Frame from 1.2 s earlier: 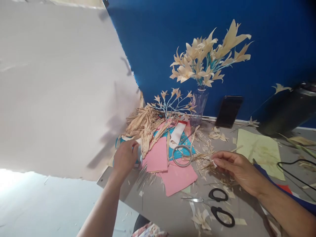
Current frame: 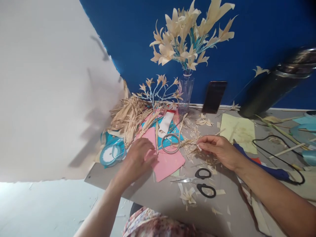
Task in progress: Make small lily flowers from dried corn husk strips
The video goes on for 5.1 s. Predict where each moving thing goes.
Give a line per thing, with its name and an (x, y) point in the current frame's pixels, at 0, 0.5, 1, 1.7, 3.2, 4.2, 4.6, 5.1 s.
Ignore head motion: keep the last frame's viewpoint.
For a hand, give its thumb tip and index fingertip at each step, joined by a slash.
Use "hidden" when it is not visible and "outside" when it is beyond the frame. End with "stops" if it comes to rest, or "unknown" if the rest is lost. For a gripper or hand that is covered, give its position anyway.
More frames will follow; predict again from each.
bundle of dried corn husks: (128, 116) (128, 115) (123, 108) (128, 110) stops
small corn husk lily flower: (188, 196) (188, 196) (188, 196) (188, 196) (188, 196) (188, 196) (188, 196) (183, 173)
small white husk strip: (199, 147) (200, 146) (200, 147) (199, 147) (233, 121) (224, 120) (216, 130) (212, 142)
left hand: (154, 154)/(154, 151) (131, 135)/(126, 132) (117, 126)/(119, 125) (115, 106)/(114, 108) (165, 159)/(163, 145) (169, 164)/(170, 165) (198, 213)/(191, 199) (186, 172)/(183, 175)
right hand: (198, 145)/(197, 145) (199, 143)/(198, 143) (198, 143)/(197, 144) (198, 144)/(196, 145) (232, 118)/(230, 119) (223, 122)/(223, 121) (214, 130)/(215, 128) (212, 140)/(210, 138)

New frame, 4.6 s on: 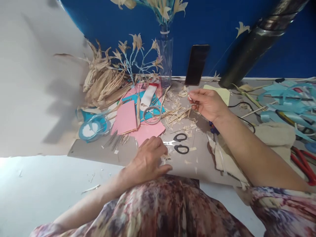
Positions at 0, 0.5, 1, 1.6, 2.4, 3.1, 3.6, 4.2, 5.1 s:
small corn husk lily flower: (165, 159) (159, 138) (159, 115) (159, 111) (166, 113) (169, 115) (171, 111) (172, 110) (172, 108)
small white husk strip: (190, 97) (185, 106) (182, 112) (185, 111) (180, 111) (178, 111) (181, 107) (182, 106) (183, 105)
left hand: (170, 165)/(166, 157) (159, 134)/(156, 137) (157, 116)/(155, 117) (158, 110)/(157, 112) (165, 112)/(163, 112) (166, 113)/(168, 114) (171, 120)/(170, 112) (176, 137)/(170, 137) (168, 113)/(167, 110)
right hand: (187, 95)/(190, 95) (183, 104)/(183, 104) (181, 110)/(181, 110) (186, 109)/(185, 109) (180, 109)/(179, 110) (179, 109)/(178, 110) (182, 105)/(181, 105) (183, 104)/(182, 103) (185, 103)/(185, 104)

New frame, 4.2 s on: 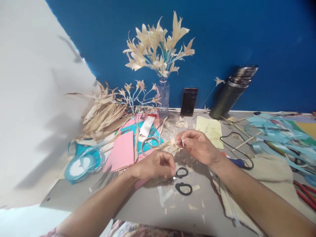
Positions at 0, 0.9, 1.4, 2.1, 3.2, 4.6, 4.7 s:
small corn husk lily flower: (173, 144) (173, 142) (167, 146) (169, 153) (173, 157) (174, 161) (176, 164)
left hand: (180, 176)/(173, 175) (170, 149)/(169, 145) (167, 147)/(165, 149) (168, 152)/(169, 154) (167, 155)/(170, 153) (165, 161)/(169, 160) (165, 162)/(170, 162)
right hand: (184, 141)/(183, 140) (187, 142)/(186, 141) (186, 137)/(184, 137) (174, 146)/(174, 146) (172, 152)/(172, 154) (173, 152)/(171, 154) (174, 150)/(173, 152)

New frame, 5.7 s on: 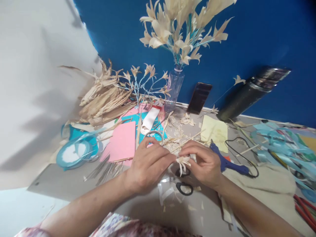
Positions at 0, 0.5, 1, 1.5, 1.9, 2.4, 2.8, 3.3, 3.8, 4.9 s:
small corn husk lily flower: (182, 162) (181, 163) (179, 162) (176, 152) (172, 143) (172, 146) (159, 132) (158, 132) (169, 140) (169, 143)
left hand: (170, 162)/(178, 161) (171, 161)/(177, 161) (171, 159)/(179, 154) (171, 153)/(172, 156) (175, 146)/(167, 151) (175, 147)/(167, 148) (163, 136)/(156, 139) (160, 136)/(157, 137) (171, 146)/(166, 147) (170, 140)/(168, 144)
right hand: (183, 156)/(180, 157) (182, 158)/(179, 160) (180, 162)/(180, 163) (178, 155)/(177, 157) (185, 141)/(179, 145) (175, 150)/(176, 153) (180, 146)/(179, 150) (178, 154)/(182, 156) (182, 146)/(177, 142) (175, 144)/(172, 145)

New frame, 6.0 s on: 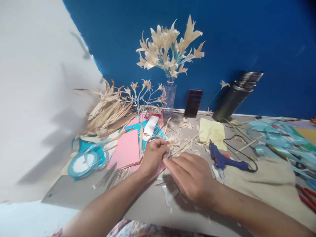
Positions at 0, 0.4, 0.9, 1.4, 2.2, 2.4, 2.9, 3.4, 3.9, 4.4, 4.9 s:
small corn husk lily flower: (167, 151) (174, 145) (174, 144) (176, 144) (175, 147) (171, 146) (177, 145) (178, 147) (178, 152) (177, 148) (178, 150)
left hand: (175, 144)/(168, 146) (173, 147)/(168, 148) (177, 150)/(171, 151) (177, 148)/(173, 152) (172, 151)/(174, 154) (171, 146)/(169, 148) (177, 150)/(175, 152) (176, 152)/(173, 153) (179, 155)/(176, 155) (178, 150)/(174, 153) (180, 156)/(174, 155)
right hand: (173, 172)/(161, 164) (177, 146)/(179, 149) (175, 150)/(178, 151) (177, 148)/(178, 149) (180, 149)/(174, 141) (177, 153)/(175, 143) (177, 151)/(178, 148) (175, 154)/(177, 146) (176, 159)/(178, 154) (175, 152)/(177, 150) (175, 157)/(177, 151)

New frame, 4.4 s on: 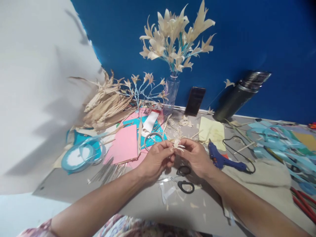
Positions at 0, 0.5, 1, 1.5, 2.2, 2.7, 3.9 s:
small corn husk lily flower: (177, 145) (178, 148) (180, 147) (179, 157) (175, 148) (172, 152) (174, 148)
left hand: (178, 148)/(173, 151) (179, 154)/(174, 153) (177, 156)/(177, 154) (179, 164)/(181, 162) (176, 152)/(172, 154) (176, 155)/(174, 154) (174, 152)/(169, 149)
right hand: (175, 150)/(177, 148) (175, 155)/(176, 148) (179, 157)/(177, 148) (178, 167)/(178, 158) (177, 152)/(176, 145) (178, 144)/(178, 151) (179, 158)/(175, 154)

